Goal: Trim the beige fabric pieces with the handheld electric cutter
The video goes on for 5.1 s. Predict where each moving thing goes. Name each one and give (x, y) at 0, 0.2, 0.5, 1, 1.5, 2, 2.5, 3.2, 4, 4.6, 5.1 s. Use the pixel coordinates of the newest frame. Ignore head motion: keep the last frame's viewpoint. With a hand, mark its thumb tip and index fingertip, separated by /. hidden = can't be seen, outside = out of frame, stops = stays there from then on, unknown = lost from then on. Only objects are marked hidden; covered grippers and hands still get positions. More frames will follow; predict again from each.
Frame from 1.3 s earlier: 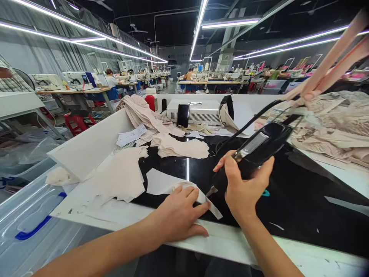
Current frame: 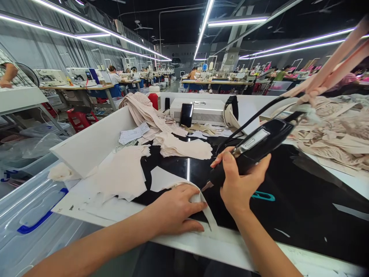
black handheld electric cutter: (253, 148) (251, 148) (256, 151) (251, 150) (278, 153) (277, 164) (277, 165) (281, 166) (283, 166) (284, 168) (282, 167)
curved beige fabric piece: (179, 183) (179, 183) (179, 182) (182, 183) (190, 191) (190, 192) (189, 193) stops
left hand: (207, 235)/(206, 206) (207, 234)/(206, 206) (207, 234)/(206, 206) (196, 204)/(199, 198) (183, 202)/(184, 205) (186, 209)/(185, 211) (198, 215)/(192, 225) (202, 216)/(203, 216) (205, 222)/(205, 215) (202, 221)/(206, 213) (201, 220)/(207, 212)
right hand: (221, 150)/(244, 153) (219, 150)/(241, 153) (222, 151)/(246, 154) (220, 150)/(243, 152) (242, 153)/(265, 155) (239, 164)/(260, 166) (236, 166)/(259, 168) (236, 167)/(259, 169) (238, 168)/(260, 171) (238, 170)/(262, 174) (239, 168)/(262, 169)

